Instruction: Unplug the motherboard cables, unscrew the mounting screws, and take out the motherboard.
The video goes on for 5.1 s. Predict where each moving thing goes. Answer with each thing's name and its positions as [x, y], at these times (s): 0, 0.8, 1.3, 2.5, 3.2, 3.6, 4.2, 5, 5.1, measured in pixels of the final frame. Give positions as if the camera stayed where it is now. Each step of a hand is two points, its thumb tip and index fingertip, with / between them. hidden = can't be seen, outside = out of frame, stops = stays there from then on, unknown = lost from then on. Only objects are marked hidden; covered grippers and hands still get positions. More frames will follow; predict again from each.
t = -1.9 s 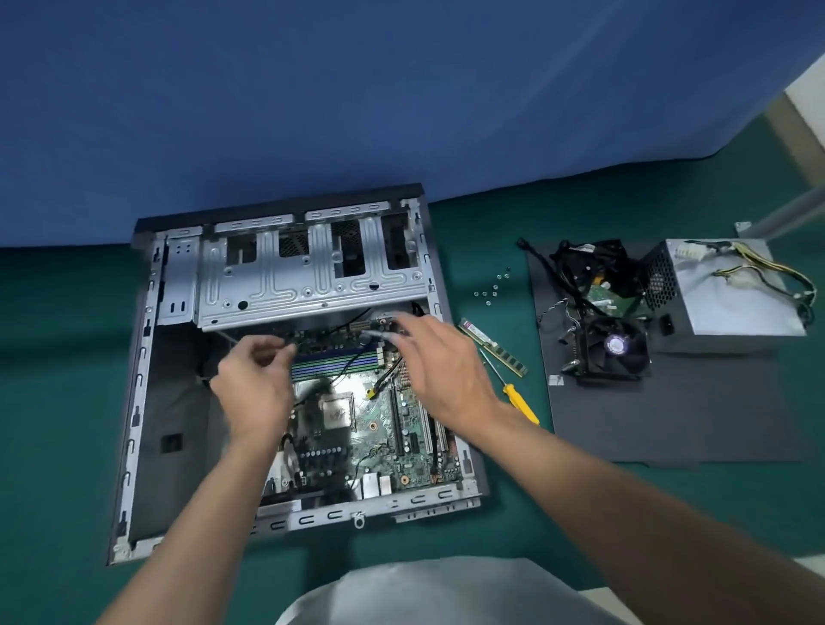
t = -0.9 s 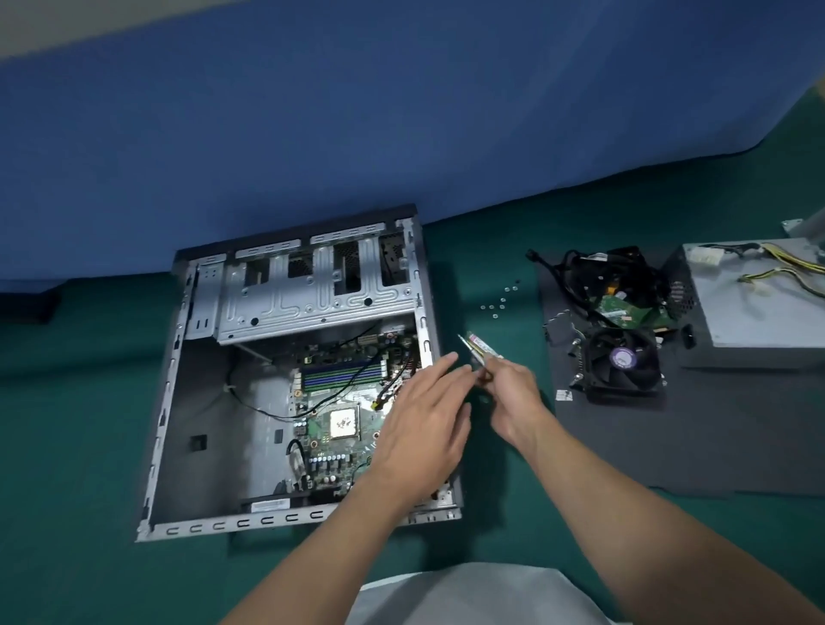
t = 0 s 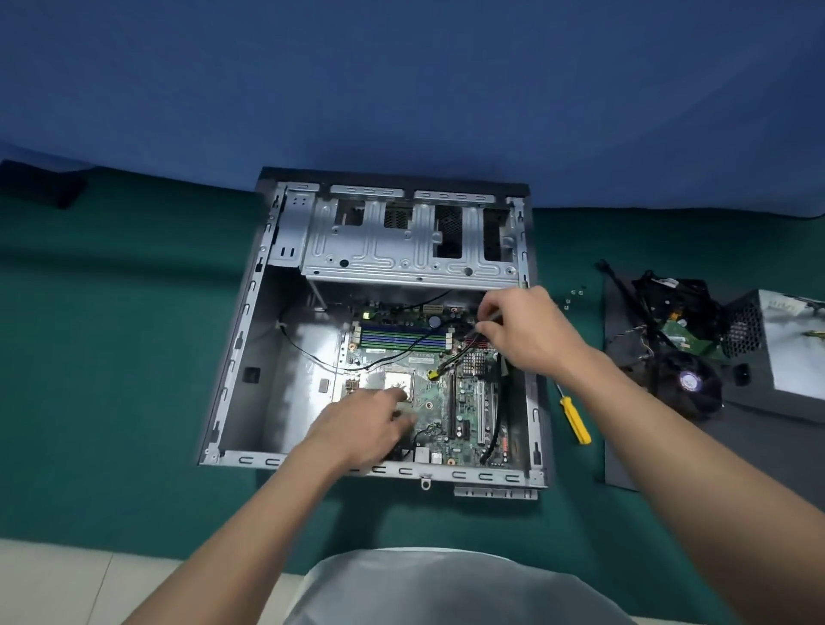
thin black cable with yellow connector: [434, 374] [423, 329] [415, 336] [398, 336] stops
left hand: [419, 408]/[403, 396] [414, 365]/[405, 325] [400, 377]/[401, 327] [401, 375]/[401, 328] [407, 375]/[402, 327] [406, 379]/[402, 328] [407, 376]/[403, 331] stops
right hand: [477, 318]/[477, 318] [477, 331]/[478, 338] [473, 338]/[470, 341] [464, 329]/[467, 342] [459, 335]/[470, 345] [459, 331]/[455, 336] [461, 323]/[457, 332] [460, 329]/[461, 339] [472, 330]/[471, 341]

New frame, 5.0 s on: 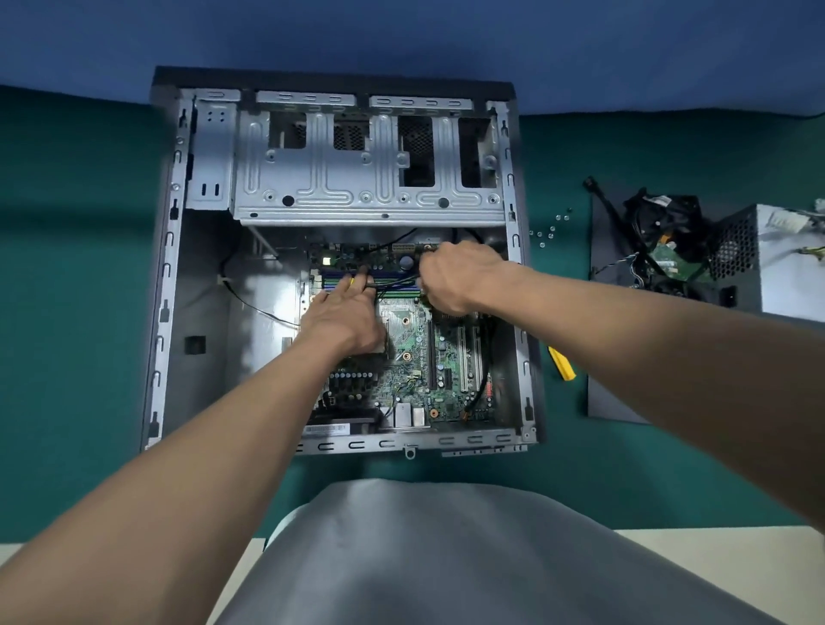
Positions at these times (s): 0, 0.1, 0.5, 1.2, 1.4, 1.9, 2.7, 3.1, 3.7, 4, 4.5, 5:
slim silver metal tool: hidden hidden hidden hidden hidden hidden hidden [436, 270] hidden hidden hidden [434, 253]
left hand: [376, 323]/[370, 278] [376, 324]/[370, 278] [377, 326]/[370, 278] [378, 327]/[370, 278] [377, 326]/[370, 276] [377, 325]/[370, 275] [375, 324]/[369, 276] [383, 322]/[372, 283] [425, 308]/[432, 299] [422, 311]/[432, 299] [419, 323]/[420, 318] [418, 308]/[412, 297]
right hand: [436, 272]/[439, 283] [450, 272]/[450, 286] [440, 273]/[451, 283] [431, 267]/[446, 276] [435, 278]/[439, 271] [433, 263]/[447, 272] [442, 273]/[441, 271] [439, 249]/[449, 258] [447, 263]/[461, 274] [449, 259]/[463, 270] [450, 254]/[464, 265] [448, 237]/[453, 236]

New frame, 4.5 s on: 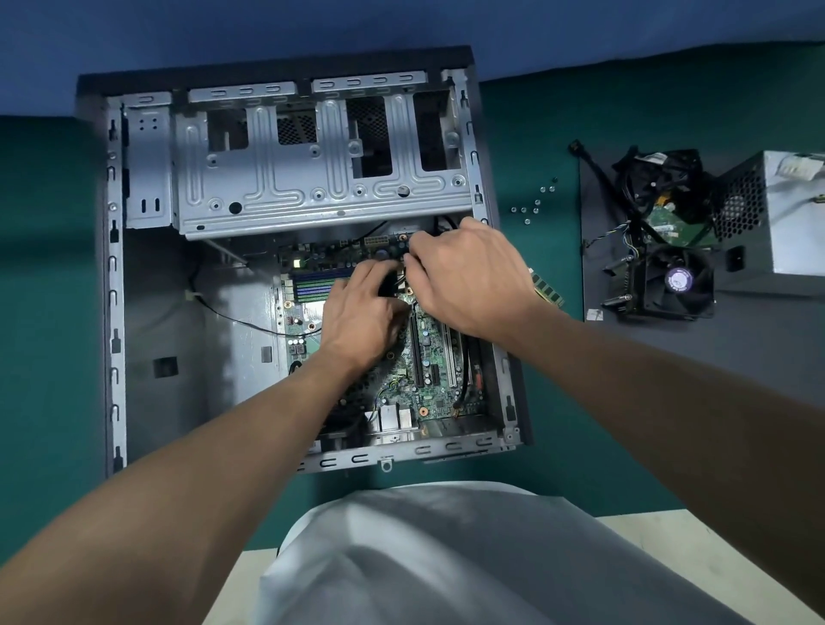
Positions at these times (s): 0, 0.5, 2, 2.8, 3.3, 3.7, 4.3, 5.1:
slim silver metal tool: hidden [394, 250] [533, 246] [273, 366] [275, 395] hidden hidden hidden
left hand: [399, 320]/[400, 314] [394, 305]/[387, 295] [433, 374]/[411, 328] [179, 381]/[104, 333] [179, 386]/[107, 330] [181, 391]/[112, 332] stops
right hand: [414, 248]/[430, 258] [406, 232]/[416, 229] [539, 254]/[540, 252] [256, 387]/[261, 382] [265, 406]/[278, 399] [270, 403]/[285, 405] [252, 403]/[287, 402] [246, 404]/[268, 408]

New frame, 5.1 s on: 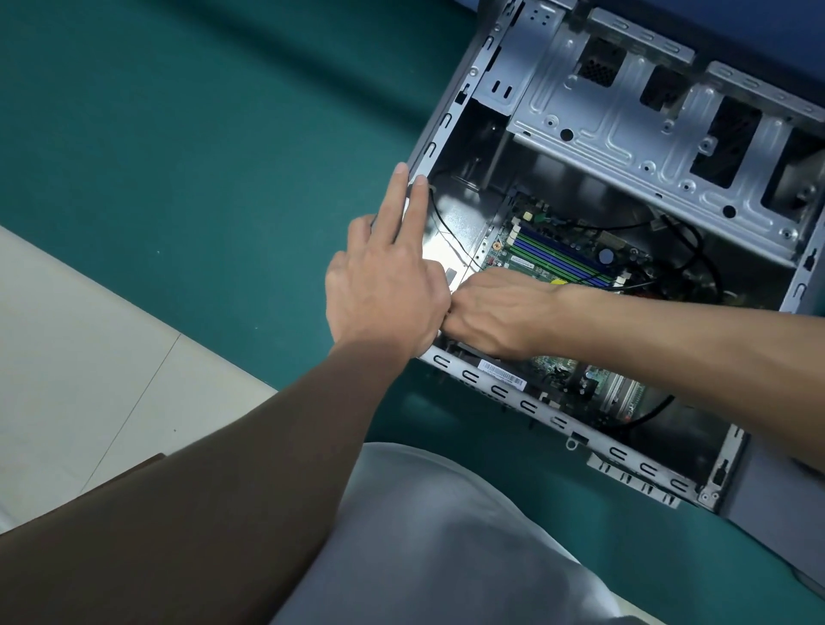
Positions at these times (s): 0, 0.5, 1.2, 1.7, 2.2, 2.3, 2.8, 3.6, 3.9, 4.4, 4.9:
right hand: [449, 308]/[455, 323] [450, 308]/[463, 324] [463, 302]/[489, 315] [443, 308]/[468, 317] [461, 309]/[473, 320] [469, 313]/[473, 320] [468, 312]/[472, 315] [463, 312]/[466, 313] [451, 302]/[480, 318] [463, 308]/[472, 315] [457, 309]/[469, 311]

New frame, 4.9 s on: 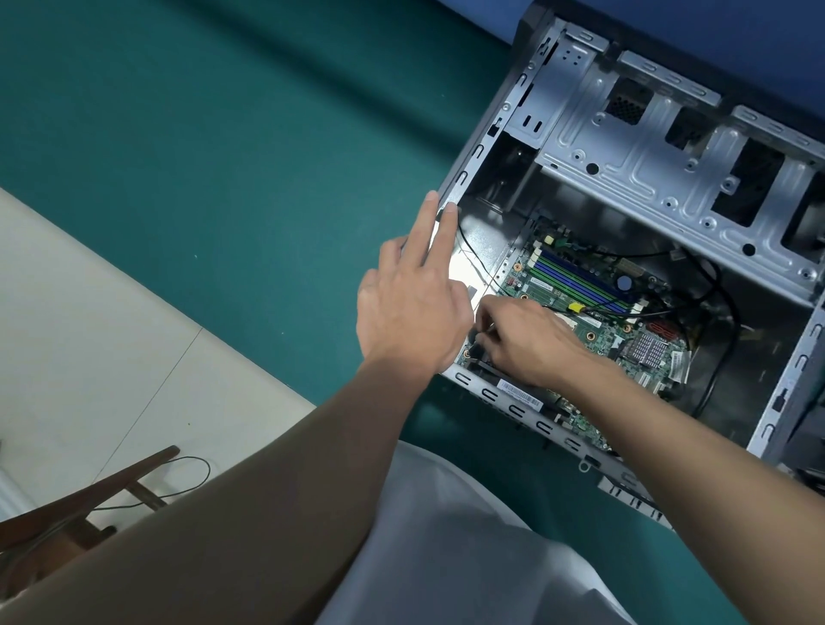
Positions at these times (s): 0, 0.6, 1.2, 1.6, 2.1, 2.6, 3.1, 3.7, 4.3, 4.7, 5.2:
slim silver metal tool: hidden hidden [484, 330] [489, 326] [498, 319] hidden hidden [511, 306] outside [797, 379] [752, 343]
left hand: [447, 282]/[445, 208] [447, 282]/[445, 208] [447, 282]/[445, 208] [447, 282]/[445, 207] [448, 281]/[446, 206] [447, 278]/[446, 206] [446, 281]/[443, 210] [450, 280]/[447, 205] [646, 372]/[634, 351] [657, 394]/[634, 386] [655, 392]/[632, 393]
right hand: [477, 327]/[488, 330] [479, 321]/[498, 336] [481, 326]/[487, 322] [483, 324]/[488, 331] [498, 304]/[504, 312] [474, 316]/[477, 325] [475, 324]/[483, 333] [497, 313]/[518, 313] [797, 414]/[815, 429] [706, 408]/[709, 409] [754, 363]/[742, 359]

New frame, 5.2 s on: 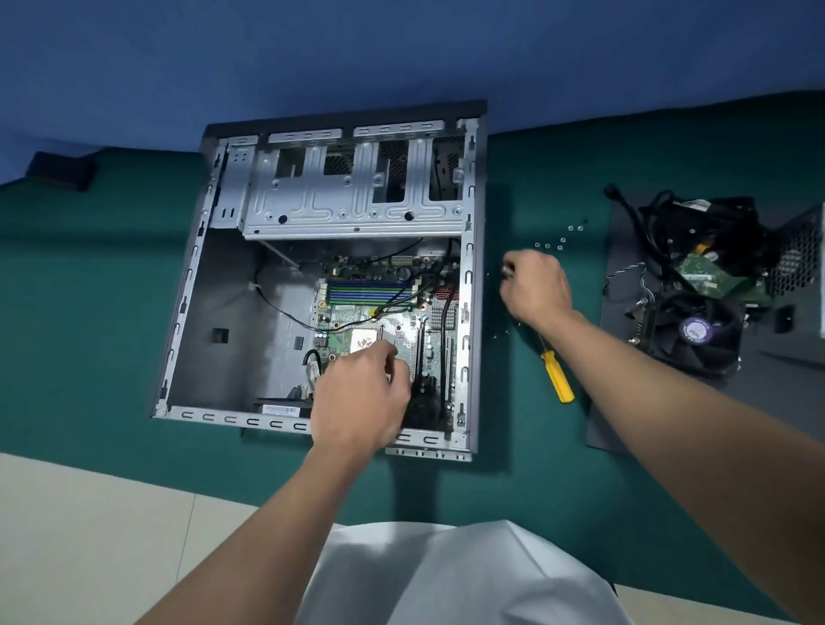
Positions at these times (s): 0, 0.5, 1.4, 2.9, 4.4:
slim silver metal tool: [507, 271] [500, 294] [434, 334] hidden hidden
thick black cable with orange connector: [446, 332] [446, 332] [459, 352] [431, 326] [428, 314]
left hand: [394, 355]/[394, 364] [391, 353]/[389, 362] [465, 385]/[451, 387] [371, 361]/[378, 335] [403, 370]/[408, 344]
right hand: [520, 284]/[506, 286] [530, 306]/[517, 305] [411, 325]/[418, 334] [441, 402]/[458, 408] [431, 413]/[444, 410]

